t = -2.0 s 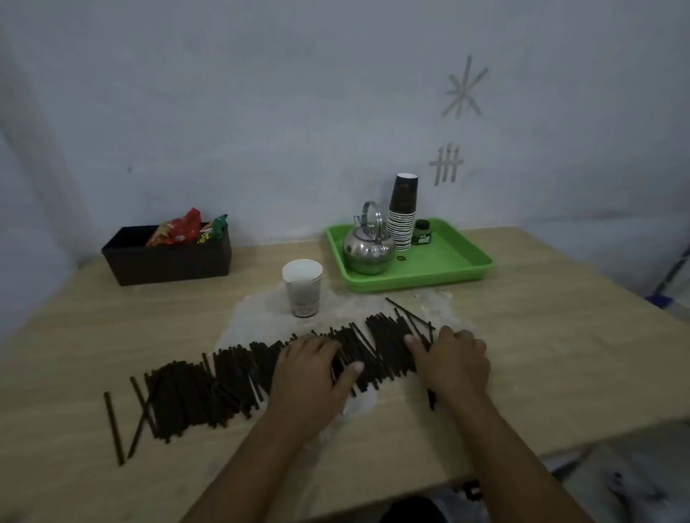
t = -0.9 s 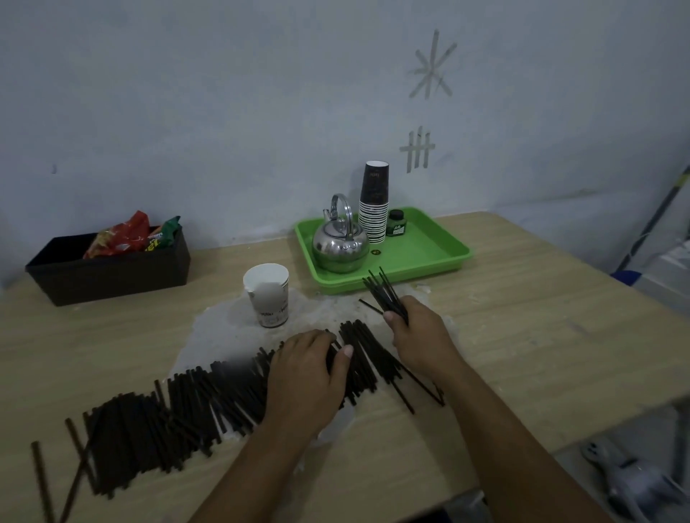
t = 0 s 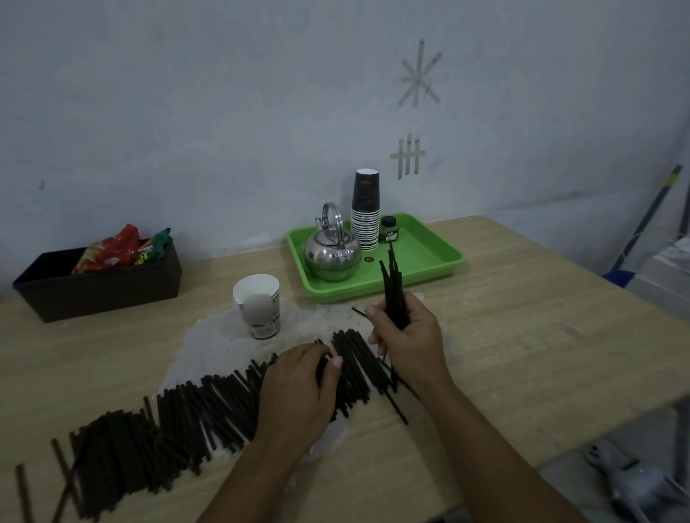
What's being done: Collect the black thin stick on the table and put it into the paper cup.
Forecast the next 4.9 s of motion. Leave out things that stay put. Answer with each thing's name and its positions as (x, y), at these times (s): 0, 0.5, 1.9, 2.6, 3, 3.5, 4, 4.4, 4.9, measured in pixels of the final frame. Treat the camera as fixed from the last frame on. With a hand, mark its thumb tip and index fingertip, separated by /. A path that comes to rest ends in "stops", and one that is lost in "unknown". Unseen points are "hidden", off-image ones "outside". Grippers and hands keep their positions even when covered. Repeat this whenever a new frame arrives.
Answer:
bunch of thin black sticks: (397, 305) (396, 304) (368, 300) (267, 228) (268, 247) (253, 284) (253, 290) stops
thin black stick: hidden hidden hidden hidden hidden hidden hidden (311, 275) (272, 264)
left hand: (336, 356)/(335, 357) (339, 356)/(334, 351) (318, 343)/(316, 332) (232, 321)/(237, 298) (235, 324)/(238, 298) (236, 322)/(237, 296) (234, 322)/(229, 297) (239, 322)/(230, 293) (244, 327)/(238, 295)
right hand: (369, 309)/(377, 312) (367, 302)/(378, 306) (345, 292)/(350, 311) (261, 203)/(255, 217) (253, 244)/(243, 251) (254, 270)/(260, 251) (278, 281)/(295, 272) (313, 276)/(311, 275) (275, 273)/(274, 268)

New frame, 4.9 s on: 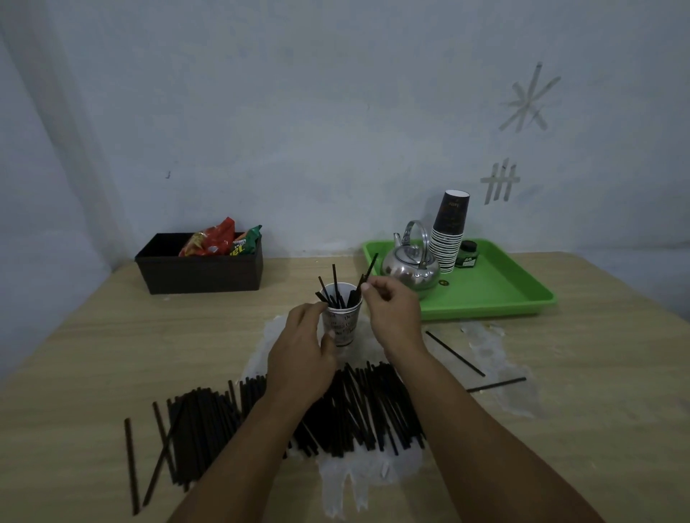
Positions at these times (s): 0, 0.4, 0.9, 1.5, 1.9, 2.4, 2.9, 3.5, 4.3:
thin black stick: (365, 277) (362, 296) hidden hidden hidden hidden hidden hidden hidden
thin black stick: (455, 354) (460, 354) (467, 355) (479, 383) hidden hidden hidden hidden hidden
bunch of thin black sticks: hidden hidden hidden (441, 391) (431, 379) (426, 383) (419, 380) (435, 364) (482, 345)
left hand: (330, 334)/(327, 301) (349, 351)/(348, 347) (412, 386)/(411, 384) (398, 388)/(394, 382) (384, 392)/(385, 387) (382, 395)/(386, 392) (381, 395)/(386, 394) (381, 392)/(389, 388) (396, 390)/(401, 386)
right hand: (364, 285)/(363, 280) (430, 323)/(428, 318) (474, 353)/(475, 354) (485, 387)/(485, 392) (411, 378)/(446, 373) (412, 385)/(438, 390) (400, 377)/(424, 372) (418, 345)/(421, 355) (459, 315)/(468, 321)

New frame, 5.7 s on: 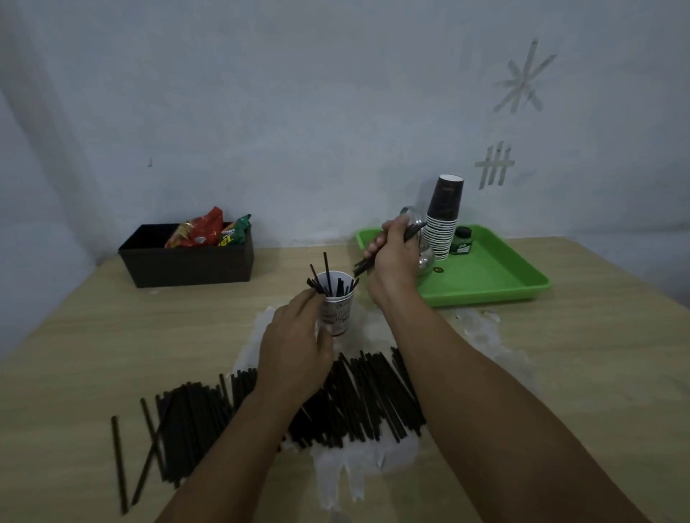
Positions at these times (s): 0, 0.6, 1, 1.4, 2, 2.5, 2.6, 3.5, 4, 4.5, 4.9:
bunch of thin black sticks: (388, 248) (354, 271) (345, 276) stops
bunch of thin black sticks: hidden hidden hidden (412, 387) (412, 387) (412, 387) (413, 385) (385, 383) (413, 340) (434, 342) (427, 327)
left hand: (323, 333)/(319, 294) (321, 331)/(322, 292) (321, 331)/(321, 292) (321, 334)/(316, 294) (347, 396)/(347, 384) (348, 403)/(351, 388) (348, 403)/(350, 392) (351, 402)/(351, 398) (350, 397)/(353, 391) (344, 379)/(347, 365) (329, 328)/(320, 289)
right hand: (402, 216)/(383, 230) (329, 248)/(331, 263) (371, 238)/(388, 220) (383, 251)/(377, 244) (447, 435)/(444, 377) (428, 373)/(435, 355) (409, 359)/(426, 353) (378, 380)/(394, 386) (402, 331)/(394, 339) (413, 320)/(410, 339) (419, 287)/(415, 319)

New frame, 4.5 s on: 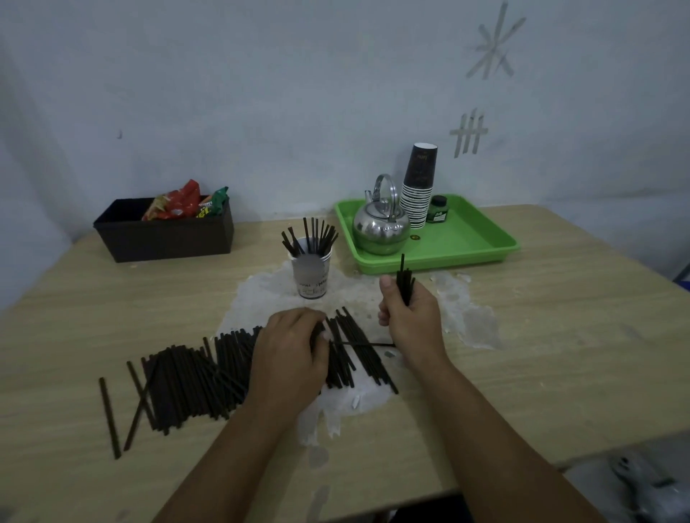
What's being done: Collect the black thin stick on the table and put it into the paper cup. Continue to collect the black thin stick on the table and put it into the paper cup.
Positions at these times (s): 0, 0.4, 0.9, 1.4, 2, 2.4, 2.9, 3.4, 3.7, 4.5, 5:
bunch of thin black sticks: (404, 297) (397, 283) (351, 221) (351, 207) (324, 235) (313, 241) (318, 245) hidden hidden hidden hidden
bunch of thin black sticks: hidden hidden hidden hidden hidden hidden (362, 348) (359, 341) (360, 334) (333, 339) (351, 317)
left hand: (321, 333)/(324, 321) (307, 289)/(297, 253) (298, 293)/(300, 255) (299, 293)/(300, 253) (297, 296)/(299, 254) (299, 297)/(300, 254) (296, 295)/(294, 255) (291, 341)/(296, 333) (295, 344)/(298, 337) (292, 350)/(300, 343) (289, 341)/(299, 333)
right hand: (384, 277)/(383, 295) (389, 245)/(386, 275) (379, 192)/(355, 207) (379, 175)/(356, 191) (301, 212)/(331, 201) (320, 216)/(317, 223) (333, 226)/(342, 210) (360, 333)/(367, 339) (343, 324)/(370, 336) (327, 332)/(343, 336) (342, 312)/(347, 316)

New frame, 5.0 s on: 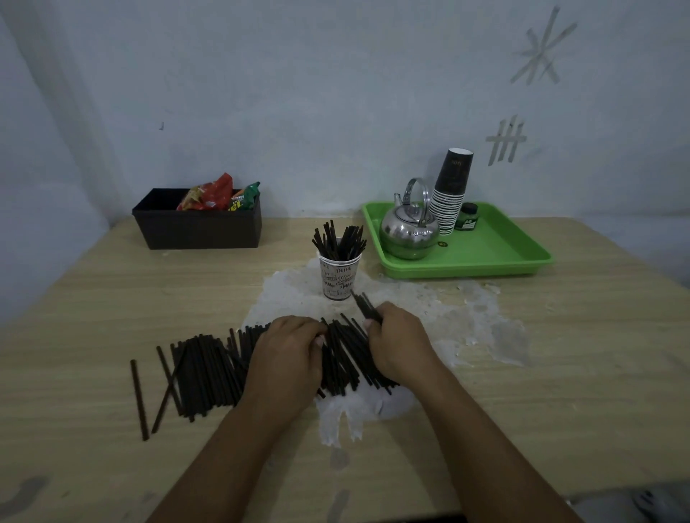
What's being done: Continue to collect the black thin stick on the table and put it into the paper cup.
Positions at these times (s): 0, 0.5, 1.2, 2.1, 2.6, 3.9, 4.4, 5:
bunch of thin black sticks: (377, 320) (407, 296) (393, 234) (346, 244) (347, 241) hidden hidden hidden
bunch of thin black sticks: hidden hidden hidden hidden (363, 352) (327, 344) (328, 348) (334, 342)
left hand: (315, 339)/(324, 332) (315, 305)/(324, 289) (315, 285)/(326, 251) (316, 292)/(324, 250) (292, 308)/(292, 291) (291, 352)/(298, 348) stops
right hand: (369, 315)/(372, 318) (391, 281)/(383, 288) (410, 207)/(387, 214) (351, 225)/(363, 210) (371, 303)/(375, 312) (324, 345)/(341, 339) (332, 349)/(340, 339) (338, 352)/(340, 339)

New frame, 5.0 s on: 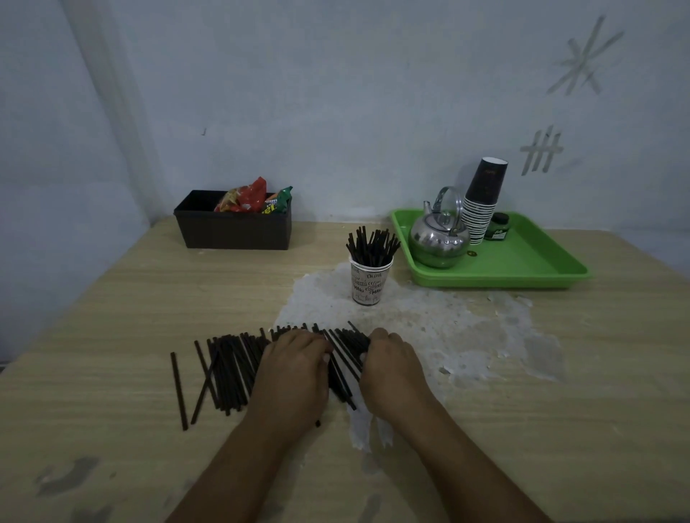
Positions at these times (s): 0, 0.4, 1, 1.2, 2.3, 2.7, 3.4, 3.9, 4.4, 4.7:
bunch of thin black sticks: (363, 347) (403, 307) (434, 316) (436, 313) (403, 198) (383, 206) (380, 244) (380, 244) hidden hidden
bunch of thin black sticks: hidden (370, 365) (370, 365) (370, 365) (370, 365) (370, 365) (370, 365) (370, 365) (360, 355) (341, 357)
left hand: (319, 357)/(329, 355) (332, 350)/(337, 350) (342, 319)/(350, 315) (342, 319)/(350, 316) (349, 290)/(360, 259) (351, 288)/(363, 256) (351, 286)/(361, 254) (354, 286)/(357, 251) (306, 330)/(311, 316) (295, 349)/(293, 339)
right hand: (368, 357)/(370, 344) (390, 289)/(390, 273) (431, 286)/(426, 289) (441, 274)/(425, 282) (398, 178)/(386, 203) (374, 184)/(369, 205) (369, 208)/(409, 194) (403, 289)/(402, 287) (338, 355)/(372, 361) (320, 363)/(354, 349)

